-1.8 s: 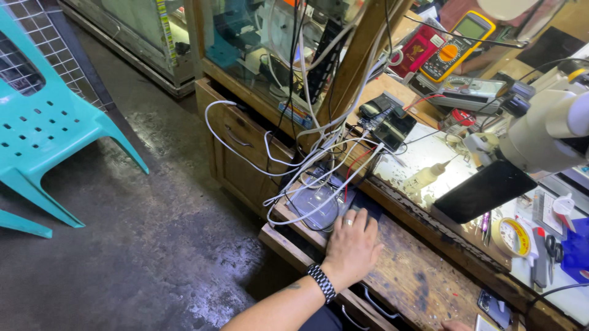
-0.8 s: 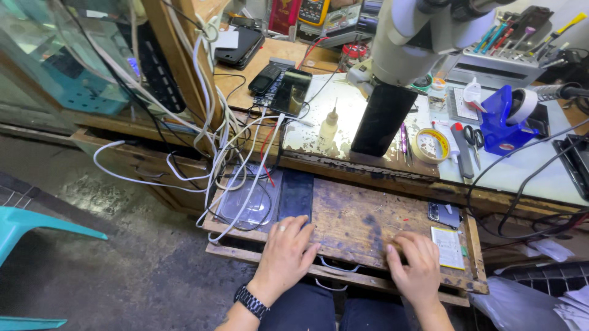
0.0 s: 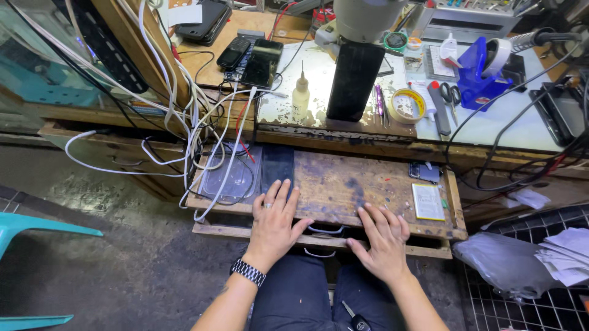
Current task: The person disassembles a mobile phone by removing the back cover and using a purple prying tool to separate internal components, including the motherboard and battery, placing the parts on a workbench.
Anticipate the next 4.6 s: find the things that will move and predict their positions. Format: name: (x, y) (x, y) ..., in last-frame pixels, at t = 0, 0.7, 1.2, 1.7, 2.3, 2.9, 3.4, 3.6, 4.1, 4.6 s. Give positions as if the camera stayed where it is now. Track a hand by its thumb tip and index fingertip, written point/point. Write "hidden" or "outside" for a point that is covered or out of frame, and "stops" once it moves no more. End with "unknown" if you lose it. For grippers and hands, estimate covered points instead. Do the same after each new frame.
shallow stained wooden drawer: (327, 191) (330, 175) (345, 177) stops
deep wooden storage drawer: (322, 242) (320, 227) (326, 255) stops
bubble wrap sleeve with blue writing: hidden hidden hidden hidden hidden (380, 232) (373, 238) (376, 236) (449, 236) (402, 255)
dark blue screenless phone: hidden hidden hidden hidden hidden (377, 233) (375, 237) (375, 235) (355, 231) (355, 222)
left hand: (310, 220)/(295, 187) (320, 192)/(309, 157) (300, 223)/(291, 196) (323, 270)/(316, 250) (322, 267)/(315, 251) (327, 242)/(326, 235) (338, 236)/(342, 228) (341, 235)/(341, 232) (322, 227)/(323, 223) (329, 236)/(327, 227)
right hand: (349, 239)/(362, 208) (347, 253)/(354, 236) (355, 305)/(363, 294) (388, 267)/(388, 263) (371, 199)/(380, 192) (409, 250)/(410, 246) (414, 248)/(416, 242) (419, 244)/(420, 239) (486, 249)/(487, 247) (421, 254)/(433, 239)

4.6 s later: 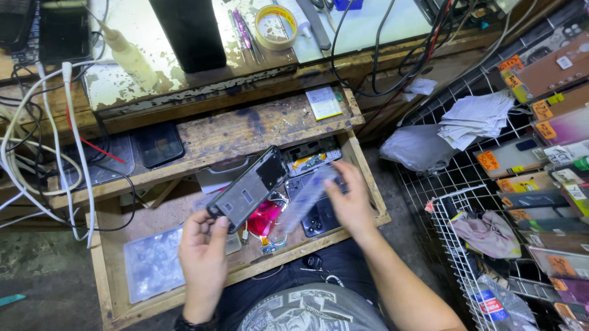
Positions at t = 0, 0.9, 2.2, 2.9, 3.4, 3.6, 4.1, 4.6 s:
bubble wrap sleeve with blue writing: (308, 198) (185, 203) stops
dark blue screenless phone: (248, 188) (289, 195) (271, 207) (244, 194) (241, 196) stops
left hand: (225, 220)/(220, 210) (294, 242)/(281, 213) (225, 213)/(261, 203) (258, 203)/(228, 172) (261, 205)/(225, 174) (261, 206)/(222, 175) (264, 208)/(216, 177) (262, 207)/(215, 178)
right hand: (328, 184)/(334, 165) (303, 204)/(298, 174) (302, 186)/(301, 169) (278, 236)/(267, 212) (276, 236)/(263, 213) (274, 236)/(260, 213) (271, 230)/(257, 217) (270, 227)/(258, 202)

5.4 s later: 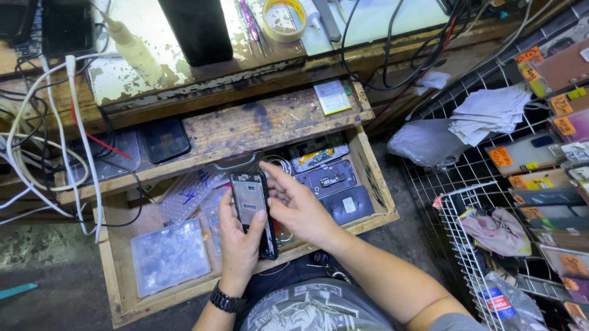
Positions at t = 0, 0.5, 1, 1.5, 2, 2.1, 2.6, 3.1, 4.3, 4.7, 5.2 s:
dark blue screenless phone: (253, 211) (255, 218) (256, 215) (258, 218) (256, 207) (257, 207) (229, 189) (236, 201) (249, 208) (251, 214) (252, 213)
left hand: (266, 212)/(237, 185) (274, 222)/(241, 191) (270, 223)/(243, 186) (273, 226)/(246, 186) (266, 226)/(237, 176) (264, 228)/(242, 180) (240, 214)/(175, 182) (239, 195)/(194, 176) (262, 207)/(212, 172) (266, 215)/(212, 178) (275, 216)/(213, 176)
right hand: (269, 204)/(260, 168) (273, 191)/(259, 181) (273, 196)/(260, 184) (273, 195)/(263, 182) (288, 203)/(265, 179) (288, 204)/(264, 178) (286, 201)/(277, 179) (282, 231)/(275, 216) (274, 222)/(263, 173) (266, 201)/(254, 163) (264, 181)/(254, 164)

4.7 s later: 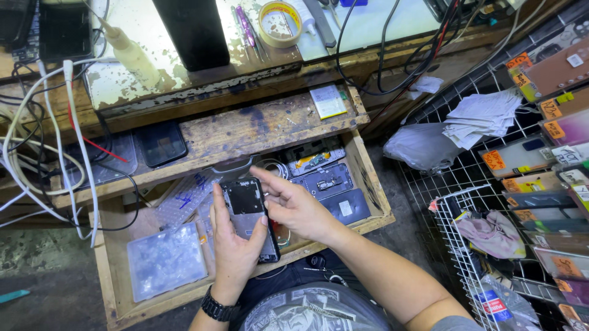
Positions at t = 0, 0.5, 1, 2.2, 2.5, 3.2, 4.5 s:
shallow stained wooden drawer: (219, 136) (219, 136) (219, 136) (219, 152) stops
deep wooden storage drawer: (245, 226) (245, 226) (245, 226) (246, 231) (240, 219) (230, 213) (230, 213)
dark blue screenless phone: (249, 219) (251, 218) (241, 265) (233, 289) (227, 269) (217, 273) (228, 269)
dark back cover with white sticker: (339, 209) (339, 209) (339, 209) (339, 209) (339, 209) (326, 193) (316, 145)
left hand: (264, 220)/(211, 184) (274, 221)/(212, 182) (256, 263)/(213, 218) (238, 289)/(212, 243) (230, 272)/(203, 230) (221, 271)/(194, 235) (232, 270)/(202, 231)
right hand: (265, 206)/(252, 168) (262, 186)/(253, 169) (268, 165)/(264, 142) (297, 268)/(296, 252) (289, 252)/(290, 236) (316, 196)/(312, 178) (332, 157)/(326, 139)

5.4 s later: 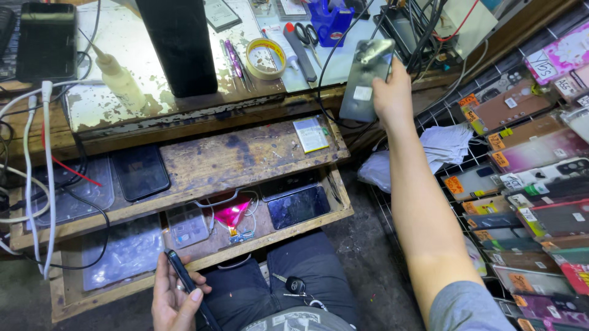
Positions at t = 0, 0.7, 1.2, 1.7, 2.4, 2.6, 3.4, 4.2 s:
dark blue screenless phone: (191, 289) (193, 283) (184, 274) (182, 269) (194, 281) (190, 290) (193, 293) (186, 283)
dark back cover with white sticker: (366, 80) (374, 60) (365, 56) (362, 47) (365, 57) stops
left hand: (198, 291)/(164, 255) (200, 285)/(164, 252) (186, 276)/(171, 247) (197, 281)/(160, 246) (199, 283)/(168, 239) (196, 291)/(164, 249) (197, 293)/(166, 252) (195, 288)/(164, 248)
right hand: (376, 81)/(381, 57) (386, 56)/(390, 36) (371, 40)/(377, 26) (373, 43)/(382, 32) (305, 213)/(307, 195) (307, 215)/(306, 193) (305, 217)/(305, 193) (314, 217)/(312, 207)

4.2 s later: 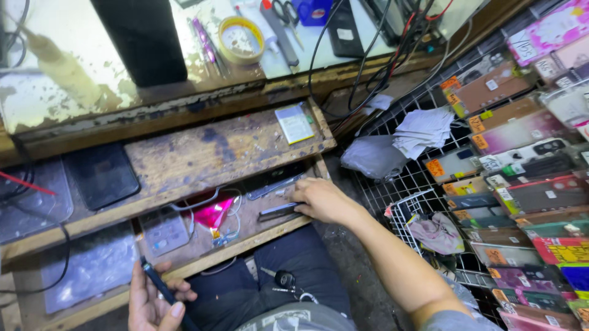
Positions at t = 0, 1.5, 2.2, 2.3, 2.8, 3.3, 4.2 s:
shallow stained wooden drawer: (168, 173) (168, 173) (165, 173) (168, 175) (170, 180) (167, 208) (165, 201)
dark blue screenless phone: (168, 294) (172, 269) (190, 294) (182, 302) (176, 269) (197, 187) (176, 137)
black phone with glossy screen: (283, 211) (333, 7) (335, 24) stops
left hand: (179, 299)/(138, 260) (185, 280)/(137, 239) (208, 304)/(156, 255) (198, 309)/(147, 262) (186, 278)/(134, 226) (207, 191)/(161, 138) (202, 142)/(130, 87)
right hand: (300, 209)/(296, 199) (323, 26)/(332, 3) (236, 190)/(240, 171) (239, 191)/(242, 174) (244, 208)/(247, 191) (252, 226)/(250, 206) (200, 141)/(165, 79)

